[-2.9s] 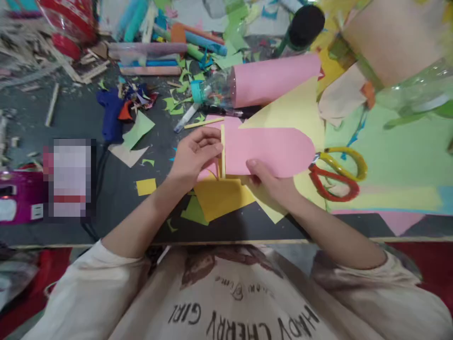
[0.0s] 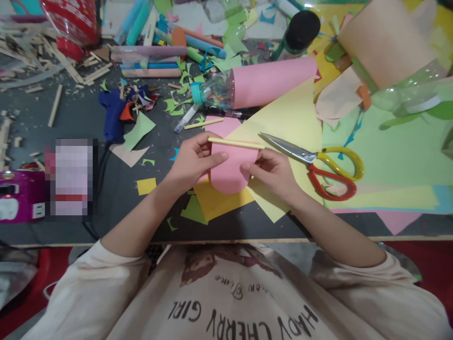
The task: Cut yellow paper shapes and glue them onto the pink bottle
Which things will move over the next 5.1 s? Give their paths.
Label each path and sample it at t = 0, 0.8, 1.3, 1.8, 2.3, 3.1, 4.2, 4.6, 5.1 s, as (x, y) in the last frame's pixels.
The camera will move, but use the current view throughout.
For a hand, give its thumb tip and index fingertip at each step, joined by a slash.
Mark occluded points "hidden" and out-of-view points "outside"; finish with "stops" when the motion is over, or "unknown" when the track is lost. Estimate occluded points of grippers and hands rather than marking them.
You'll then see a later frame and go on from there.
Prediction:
pink arch-shaped paper piece: (232, 168) (231, 181) (231, 182) (234, 183) (235, 184) (236, 182) (235, 188) (236, 187) (239, 178)
thin yellow paper stick: (234, 144) (236, 158) (236, 158) (239, 157) (240, 161) (242, 158) (238, 160) (238, 161) (241, 152)
left hand: (236, 159)/(224, 148) (242, 162)/(236, 159) (242, 160)/(237, 160) (241, 162)/(239, 154) (241, 162)/(239, 158) (239, 161)/(237, 155) (240, 163)/(238, 158) (239, 163)/(239, 161) (233, 154)/(227, 152)
right hand: (239, 166)/(245, 169) (241, 162)/(244, 164) (242, 162)/(243, 164) (243, 161)/(238, 157) (243, 164)/(240, 160) (247, 159)/(241, 159) (241, 164)/(237, 162) (241, 164)/(239, 163) (248, 154)/(247, 153)

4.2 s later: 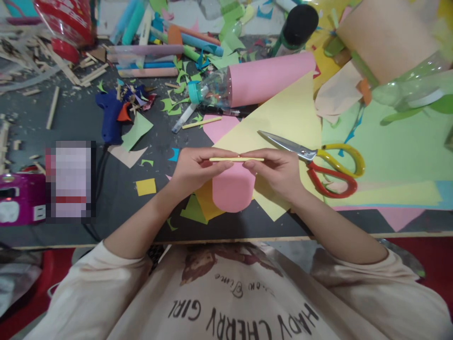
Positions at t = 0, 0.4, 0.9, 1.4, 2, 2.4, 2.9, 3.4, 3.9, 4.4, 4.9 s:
pink arch-shaped paper piece: (234, 187) (234, 186) (237, 178) (238, 193) stops
thin yellow paper stick: (236, 160) (236, 161) (240, 151) (226, 169) stops
pink arch-shaped paper piece: (221, 129) (221, 129) (221, 129) (221, 129) (221, 129) (224, 120) (209, 116) (240, 150) (264, 128) (272, 120) (279, 120)
thin yellow paper stick: (202, 123) (202, 123) (202, 123) (202, 123) (208, 127) (214, 130) (180, 103) (210, 127) (209, 134) (201, 130) (201, 130)
left hand: (238, 162)/(236, 157) (238, 163)/(238, 160) (230, 153)/(225, 151) (205, 132)/(210, 130) (215, 145)/(220, 132) (220, 151)/(229, 137) (195, 125)/(201, 107) (219, 145)/(225, 144) (198, 140)/(216, 143) (160, 106)/(160, 98) (138, 123)/(92, 102)
right hand: (239, 163)/(236, 161) (239, 163)/(237, 162) (246, 153)/(246, 152) (238, 161)/(232, 162) (221, 172)/(220, 142) (222, 173)/(220, 143) (232, 163)/(224, 148) (253, 147)/(244, 168) (262, 136)/(262, 135) (269, 129)/(262, 148) (266, 129)/(270, 150)

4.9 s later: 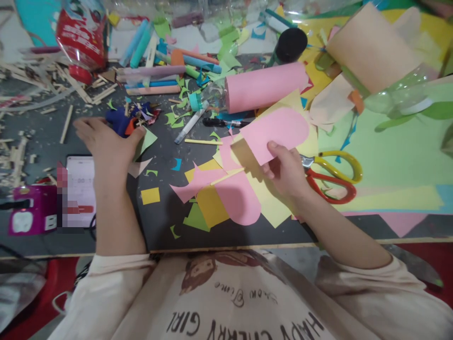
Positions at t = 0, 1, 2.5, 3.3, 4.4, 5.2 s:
pink arch-shaped paper piece: (274, 134) (279, 134) (264, 132) (246, 150) (255, 136) (255, 136)
blue hot glue gun: (119, 121) hidden (175, 130) (175, 131) (169, 130) (173, 132)
right hand: (264, 140)/(269, 158) (253, 142)/(253, 154) (253, 137)/(258, 153) (252, 141)/(258, 160) (261, 142)/(262, 138) (260, 143)/(262, 139)

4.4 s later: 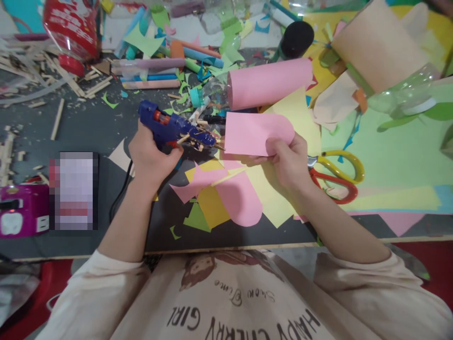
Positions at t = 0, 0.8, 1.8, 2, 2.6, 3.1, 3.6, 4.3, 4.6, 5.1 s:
pink arch-shaped paper piece: (258, 134) (258, 134) (257, 137) (256, 139) (253, 142) (251, 144) (253, 144) (256, 138) (261, 135) (257, 137)
thin yellow paper stick: (204, 140) (204, 140) (204, 140) (204, 140) (204, 140) (204, 140) (204, 140) (212, 144) (207, 150) (210, 133)
blue hot glue gun: (168, 127) (173, 129) (172, 126) (170, 125) (163, 119) (155, 115) (137, 106) (117, 116) stops
left hand: (176, 146)/(160, 122) (175, 147)/(162, 130) (171, 144)/(161, 124) (170, 143)/(159, 122) (168, 140)/(154, 116) (165, 135)/(149, 111) (156, 135)/(124, 105) (207, 151)/(212, 147) (201, 149)/(200, 152) (210, 133)/(212, 130)
right hand: (264, 141)/(265, 137) (263, 141)/(264, 138) (262, 143)/(265, 143) (261, 143)/(264, 143) (260, 147)/(262, 145) (259, 148)/(260, 147) (259, 148)/(260, 145) (263, 142)/(265, 141) stops

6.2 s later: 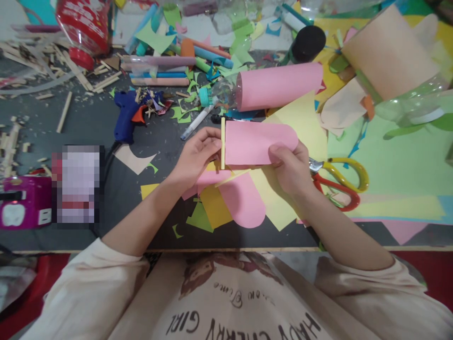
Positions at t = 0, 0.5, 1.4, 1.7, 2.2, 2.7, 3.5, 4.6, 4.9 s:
pink arch-shaped paper piece: (260, 144) (259, 143) (259, 145) (259, 146) (248, 155) (236, 184) (235, 179) stops
thin yellow paper stick: (223, 144) (223, 144) (223, 146) (223, 146) (219, 143) (236, 170) (239, 161) stops
left hand: (226, 140)/(220, 142) (227, 140)/(221, 141) (226, 145)/(223, 125) (226, 146)/(224, 121) (224, 149)/(219, 124) (241, 175)/(235, 133) (234, 164)/(233, 164) stops
right hand: (268, 145)/(274, 149) (267, 146)/(276, 150) (265, 147)/(266, 145) (265, 148)/(266, 145) (265, 148)/(262, 153) (252, 173)/(243, 168) (243, 165)/(246, 161) (244, 164)/(245, 165) (243, 166)/(241, 160)

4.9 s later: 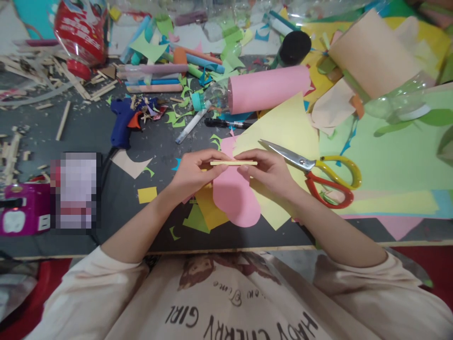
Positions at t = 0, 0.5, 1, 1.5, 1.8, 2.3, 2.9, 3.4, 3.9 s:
left hand: (231, 166)/(229, 163) (234, 165)/(230, 162) (232, 167)/(230, 160) (232, 167)/(228, 138) (232, 168)/(227, 138) (231, 167)/(231, 158) stops

